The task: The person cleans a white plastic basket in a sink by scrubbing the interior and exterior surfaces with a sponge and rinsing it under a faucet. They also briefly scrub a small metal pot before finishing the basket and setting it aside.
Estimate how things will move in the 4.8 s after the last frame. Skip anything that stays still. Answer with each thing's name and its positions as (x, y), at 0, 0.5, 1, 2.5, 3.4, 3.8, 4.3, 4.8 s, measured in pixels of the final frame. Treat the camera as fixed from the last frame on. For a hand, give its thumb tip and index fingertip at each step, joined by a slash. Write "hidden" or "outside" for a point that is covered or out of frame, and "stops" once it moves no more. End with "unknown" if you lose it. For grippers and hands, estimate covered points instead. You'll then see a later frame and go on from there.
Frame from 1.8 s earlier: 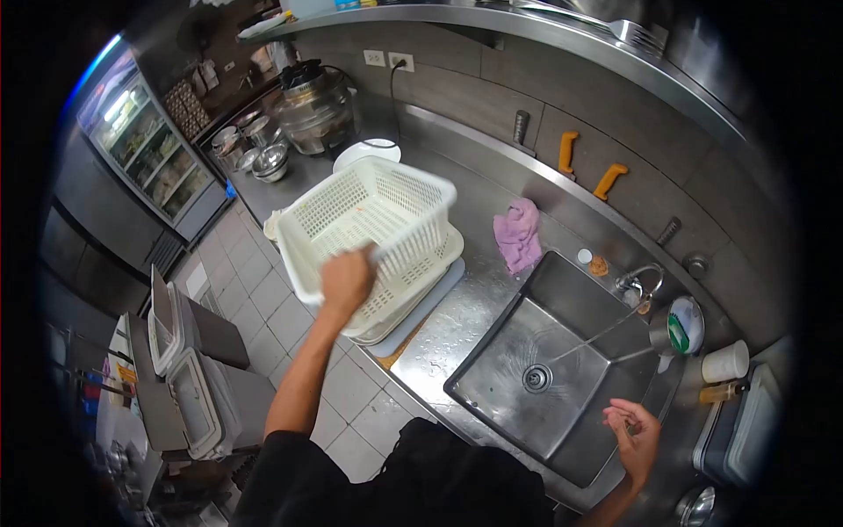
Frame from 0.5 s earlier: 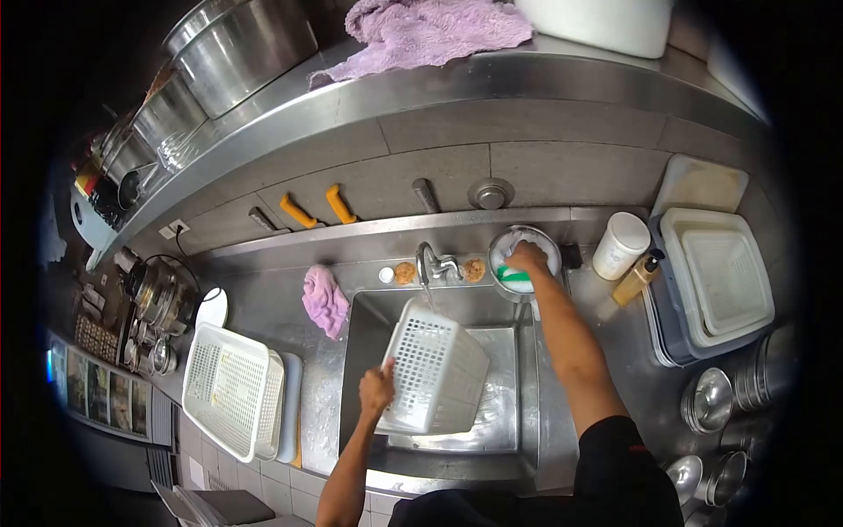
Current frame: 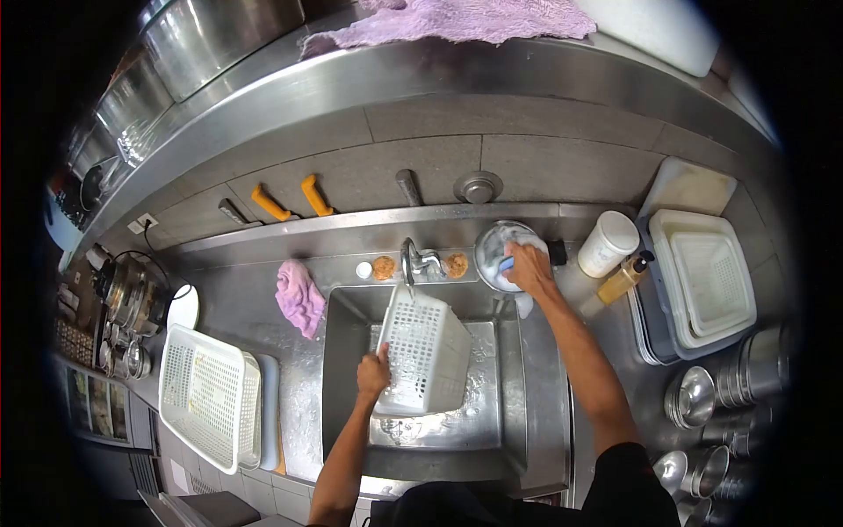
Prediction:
white perforated plastic basket: (424, 353) (421, 367) (424, 373) (389, 369) (414, 358) (413, 380) (409, 375) (407, 379)
green scrub brush: (503, 275) (506, 277) (534, 343) (529, 347) stops
light blue sponge: (507, 265) hidden hidden (503, 260) (446, 298) (397, 406) (393, 382) (397, 326)
left hand: (385, 344)/(387, 365) (379, 355)/(382, 370) (385, 358)/(391, 374) (365, 370)/(374, 377) (381, 354)/(398, 358) (377, 369)/(395, 377) (376, 370)/(391, 384) (376, 362)/(388, 383)
right hand: (509, 275)/(511, 252) (510, 276)/(527, 260) (541, 345)/(543, 346) (438, 277)/(442, 275) (454, 289)/(460, 262) (390, 407)/(384, 388) (393, 388)/(387, 369) (401, 334)/(398, 319)

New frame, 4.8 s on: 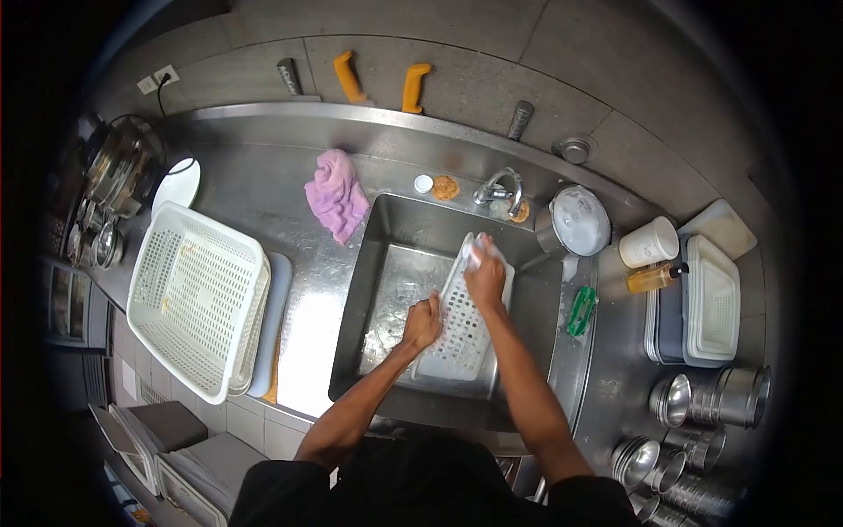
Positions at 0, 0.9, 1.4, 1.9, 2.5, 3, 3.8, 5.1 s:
white perforated plastic basket: (462, 314) (466, 309) (460, 320) (466, 312) (475, 313) (447, 305) (471, 320) (466, 336)
light blue sponge: (474, 254) (474, 278) (463, 295) (447, 353) (505, 263) (488, 243) (567, 217) (457, 319)
left hand: (436, 289)/(435, 314) (443, 279)/(436, 299) (443, 284)/(441, 292) (449, 279)/(443, 293) (468, 275)/(460, 288) (427, 272)/(425, 284) (461, 277)/(454, 269) (434, 314)/(429, 338)
right hand: (469, 264)/(470, 247) (456, 290)/(455, 282) (457, 297)/(452, 293) (433, 356)/(432, 337) (498, 266)/(509, 253) (473, 251)/(492, 242) (564, 225)/(568, 210) (448, 325)/(459, 310)

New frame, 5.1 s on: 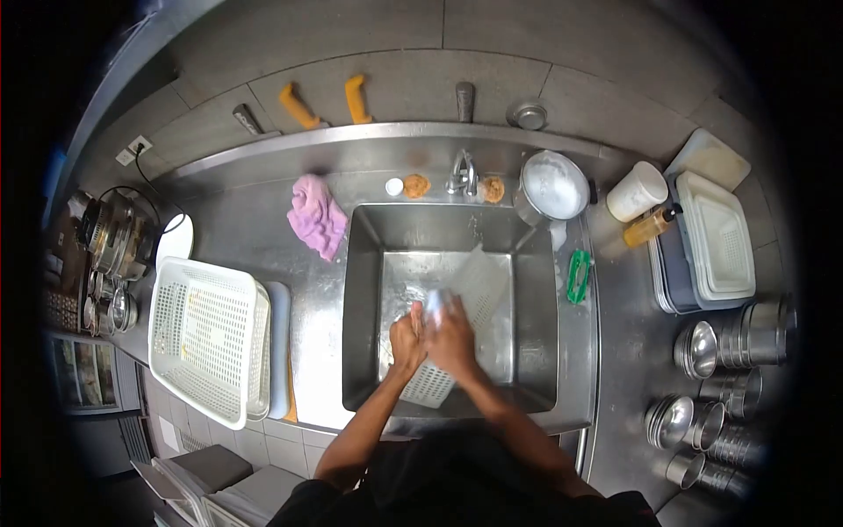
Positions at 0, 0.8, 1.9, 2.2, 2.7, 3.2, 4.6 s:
white perforated plastic basket: (454, 323) (448, 319) (437, 319) (434, 321) stops
light blue sponge: (437, 307) (432, 299) (438, 296) (476, 281) (493, 225) hidden (418, 314)
left hand: (416, 306)/(420, 332) (407, 299)/(414, 323) (371, 299)/(381, 324) (374, 302)/(377, 330) (395, 297)/(389, 311) (402, 289)/(394, 301) (382, 293)/(376, 314)
right hand: (432, 315)/(441, 297) (435, 304)/(436, 293) (439, 305)/(436, 286) (475, 285)/(475, 271) (493, 228)/(495, 216) (548, 188)/(551, 182) (418, 324)/(416, 309)

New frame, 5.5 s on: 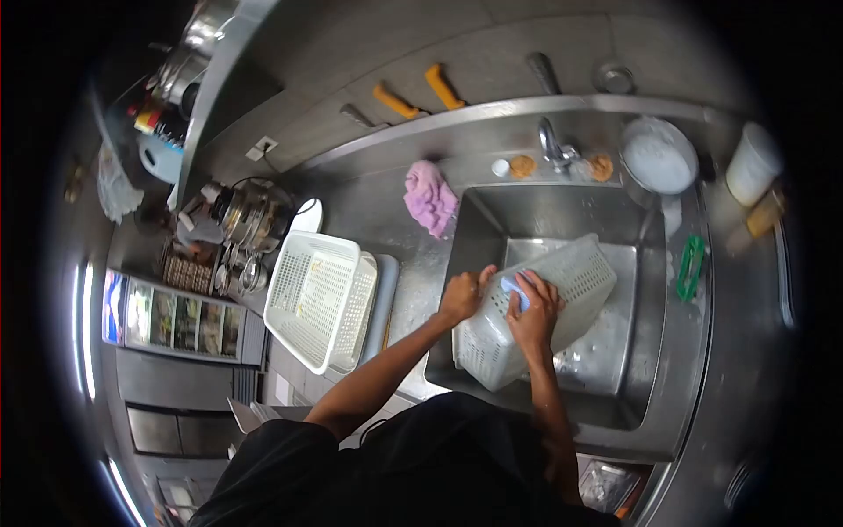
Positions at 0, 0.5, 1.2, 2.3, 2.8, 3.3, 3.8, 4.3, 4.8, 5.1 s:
white perforated plastic basket: (529, 312) (528, 315) (523, 296) (557, 285) (567, 294) (567, 299) (530, 282) (538, 281) (545, 290) (540, 284)
light blue sponge: (518, 290) (577, 263) (510, 289) (535, 308) (542, 288) (571, 296) (593, 220) (656, 159) (587, 223) (528, 274)
left hand: (486, 273)/(484, 270) (493, 274)/(485, 294) (483, 274)/(470, 279) (530, 275)/(527, 305) (529, 305)/(530, 282) (540, 290)/(538, 302) (520, 284)/(512, 282) (531, 245)/(532, 258) (537, 252)/(539, 289) (518, 248)/(527, 281)
right hand: (516, 294)/(520, 277) (568, 273)/(574, 262) (511, 299)/(506, 280) (535, 319)/(523, 304) (539, 294)/(539, 279) (568, 306)/(563, 284) (590, 237)/(595, 210) (648, 170)/(653, 152) (578, 239)/(573, 212) (532, 289)/(525, 267)

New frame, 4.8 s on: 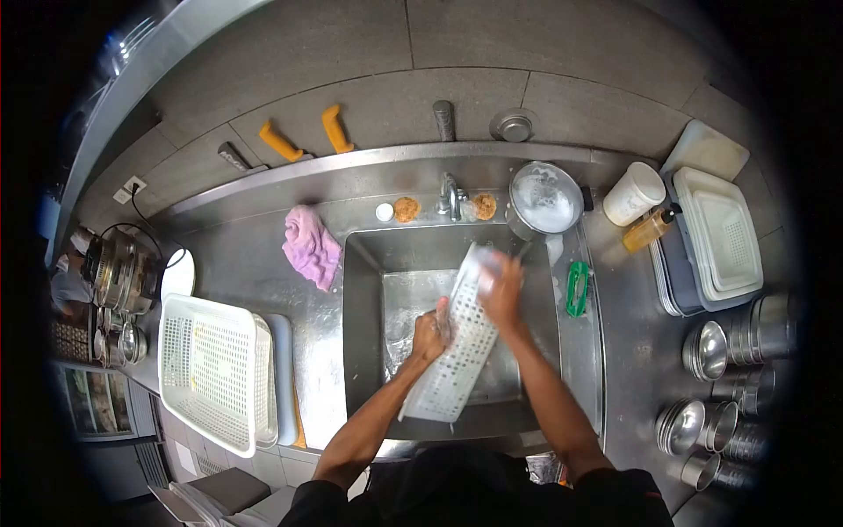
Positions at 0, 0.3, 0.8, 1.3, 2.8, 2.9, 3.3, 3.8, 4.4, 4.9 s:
white perforated plastic basket: (456, 336) (451, 332) (429, 332) (444, 340) (456, 344) (458, 343) (465, 339) (457, 336) (447, 335) (460, 339)
light blue sponge: (489, 271) (440, 326) (442, 314) (431, 290) (453, 313) (434, 345) (450, 291) (430, 316) (432, 335) (536, 191)
left hand: (445, 304)/(447, 334) (427, 304)/(436, 329) (419, 299)/(421, 326) (388, 295)/(400, 333) (432, 286)/(425, 310) (433, 279)/(420, 299) (429, 296)/(427, 319) (395, 320)/(399, 344) (423, 311)/(423, 308) (422, 322)/(419, 338)
right hand: (480, 286)/(476, 264) (445, 338)/(438, 321) (436, 321)/(434, 302) (424, 299)/(422, 287) (458, 317)/(454, 304) (439, 359)/(426, 349) (449, 300)/(450, 284) (438, 322)/(430, 311) (426, 343)/(421, 334) (536, 194)/(538, 180)

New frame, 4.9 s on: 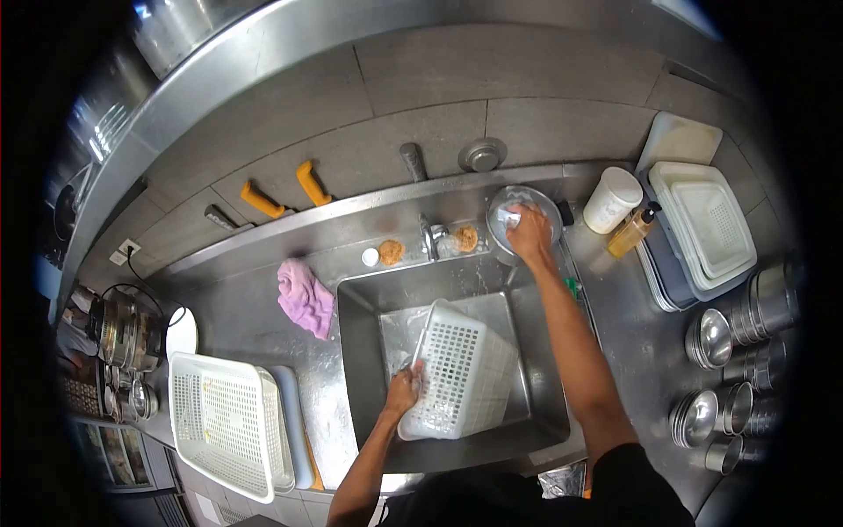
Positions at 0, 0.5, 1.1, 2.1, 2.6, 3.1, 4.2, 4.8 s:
white perforated plastic basket: (457, 372) (468, 363) (460, 375) (432, 383) (422, 385) (422, 382) (436, 374) (458, 331)
light blue sponge: (510, 217) (512, 203) (467, 314) (417, 342) (408, 371) (383, 384) (418, 347) (439, 340)
left hand: (417, 360)/(417, 375) (434, 368)/(433, 356) (432, 337)/(436, 341) (392, 344)/(401, 368) (361, 373)/(379, 399) (358, 373)/(380, 399) (401, 326)/(406, 353) (420, 336)/(425, 350)
right hand: (510, 221)/(510, 207) (507, 222)/(518, 203) (464, 323)/(457, 311) (415, 348)/(411, 336) (412, 379)/(401, 370) (392, 390)/(380, 382) (421, 363)/(412, 350) (439, 359)/(429, 345)

